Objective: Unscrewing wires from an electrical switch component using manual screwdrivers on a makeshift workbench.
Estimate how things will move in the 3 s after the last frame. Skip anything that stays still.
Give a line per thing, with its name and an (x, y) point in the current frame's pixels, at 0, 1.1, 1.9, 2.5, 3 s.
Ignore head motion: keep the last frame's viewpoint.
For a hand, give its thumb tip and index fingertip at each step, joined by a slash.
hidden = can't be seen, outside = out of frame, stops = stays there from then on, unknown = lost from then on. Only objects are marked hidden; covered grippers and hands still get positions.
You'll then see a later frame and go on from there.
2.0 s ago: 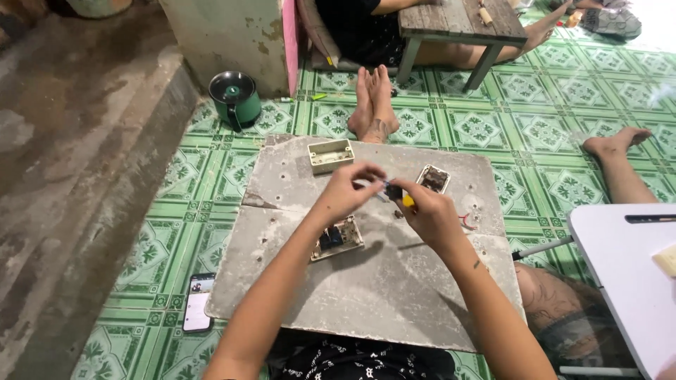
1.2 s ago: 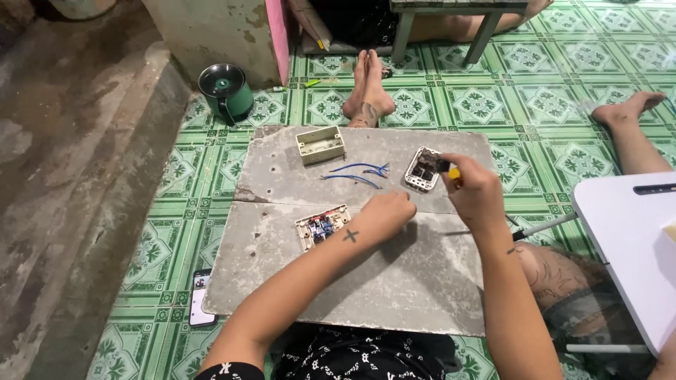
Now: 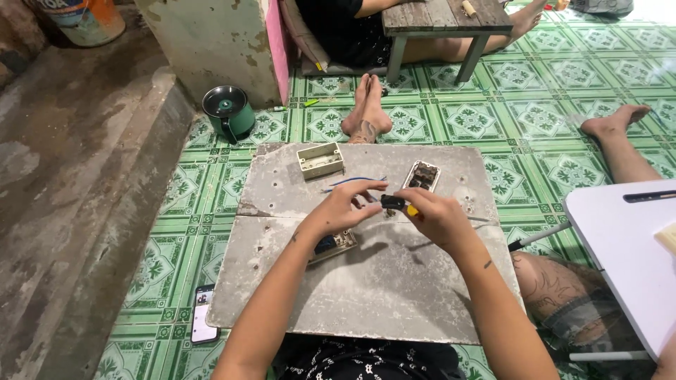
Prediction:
yellow and red screwdriver: (413, 210) (412, 209) (400, 218) (398, 215) (424, 206)
small black switch module: (392, 202) (359, 205) (332, 203) stops
small brass terminal: hidden (392, 212) hidden hidden (369, 177)
left hand: (381, 208)/(388, 184) (357, 211)/(361, 202) (378, 217)/(381, 216) (391, 204)/(401, 202) (369, 187)/(373, 171)
right hand: (406, 210)/(397, 196) (404, 208)/(400, 202) (403, 228)/(394, 211) (398, 219)/(396, 205) (403, 202)/(402, 193)

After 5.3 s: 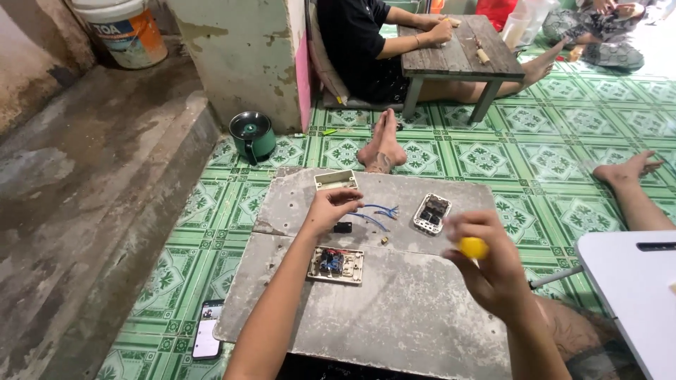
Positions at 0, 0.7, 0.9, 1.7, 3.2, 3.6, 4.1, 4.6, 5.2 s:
yellow and red screwdriver: (471, 247) (443, 215) (446, 214) (448, 215) (400, 250) (400, 250) (400, 247) stops
small brass terminal: (360, 201) (369, 204) (368, 202) (368, 204) (394, 236) (392, 235) stops
left hand: (361, 204)/(362, 194) (366, 209)/(367, 195) (364, 207)/(367, 194) (365, 208)/(368, 195) (396, 240)/(396, 237) (392, 239)/(392, 240) (393, 237)/(394, 234) stops
right hand: (450, 253)/(452, 236) (467, 223)/(482, 215) (472, 224)/(488, 214) (472, 224)/(489, 214) (401, 254)/(399, 241) (399, 256)/(395, 242) (399, 254)/(396, 239) (399, 252)/(394, 237) (398, 246)/(396, 234)

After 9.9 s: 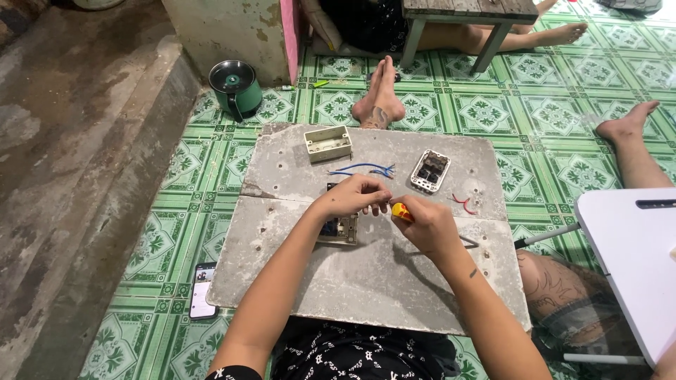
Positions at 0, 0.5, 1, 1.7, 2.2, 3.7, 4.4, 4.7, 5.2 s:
yellow and red screwdriver: (400, 211) (400, 209) (402, 209) (404, 205) (379, 188) (512, 298) (459, 288) (454, 286) (453, 282)
cream switch plate with red and blue wires: (337, 229) (337, 229) (337, 229) (337, 229) (337, 229) (342, 250) stops
left hand: (391, 194)/(391, 204) (391, 195)/(391, 204) (391, 189)/(393, 196) (384, 194)/(384, 200) (369, 204)/(373, 200) (342, 257)/(344, 231) (168, 260)/(148, 253) (226, 295)/(192, 273) (216, 284)/(192, 269)
right hand: (395, 218)/(393, 207) (395, 214)/(394, 203) (395, 209)/(393, 200) (399, 208)/(398, 195) (385, 201)/(384, 191) (543, 317)/(537, 291) (476, 305)/(472, 292) (471, 302)/(467, 291) (470, 297)/(466, 287)

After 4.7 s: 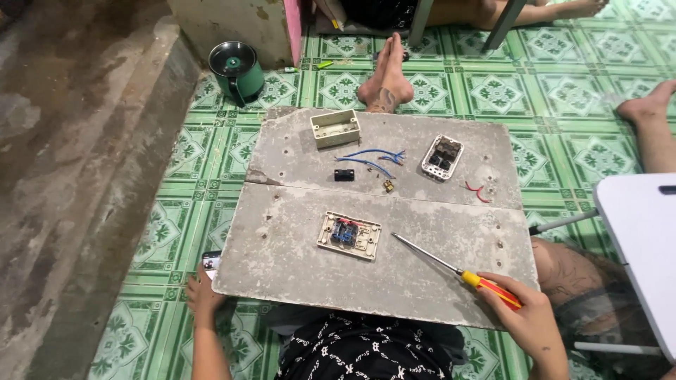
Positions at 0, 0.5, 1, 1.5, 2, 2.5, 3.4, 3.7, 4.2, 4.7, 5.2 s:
yellow and red screwdriver: (465, 275) (464, 272) (462, 269) (463, 261) (433, 272) (426, 275) (427, 279) (427, 282) stops
left hand: (234, 283)/(200, 262) (224, 272)/(199, 258) (226, 269)/(204, 253) (227, 270)/(202, 254) (177, 247)/(163, 235) (350, 258)/(343, 214) (347, 254)/(335, 230) (345, 253)/(339, 228) (351, 256)/(346, 229) (353, 257)/(351, 229) (354, 257)/(354, 230)
right hand: (483, 292)/(479, 280) (482, 287)/(478, 277) (480, 282)/(475, 273) (487, 274)/(477, 270) (457, 283)/(448, 274) (450, 284)/(439, 277) (452, 288)/(442, 279) (447, 293)/(440, 278) (447, 301)/(441, 278) (449, 305)/(445, 281) (448, 303)/(444, 283)

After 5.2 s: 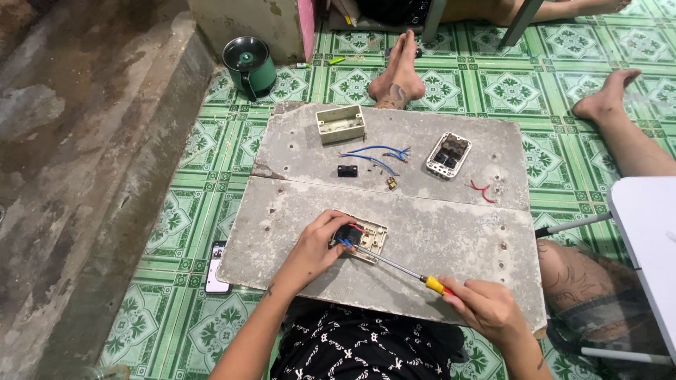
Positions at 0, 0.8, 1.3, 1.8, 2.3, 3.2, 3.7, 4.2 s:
yellow and red screwdriver: (429, 281) (433, 275) stops
left hand: (354, 249)/(355, 223) (356, 250)/(355, 214) (356, 246)/(356, 224) (353, 242)/(354, 239) stops
right hand: (447, 299)/(443, 278) (446, 295)/(446, 268) (446, 286)/(444, 261) (442, 287)/(445, 265) (443, 285)/(443, 266) (440, 293)/(431, 271) (441, 292)/(438, 261) (439, 290)/(432, 263)

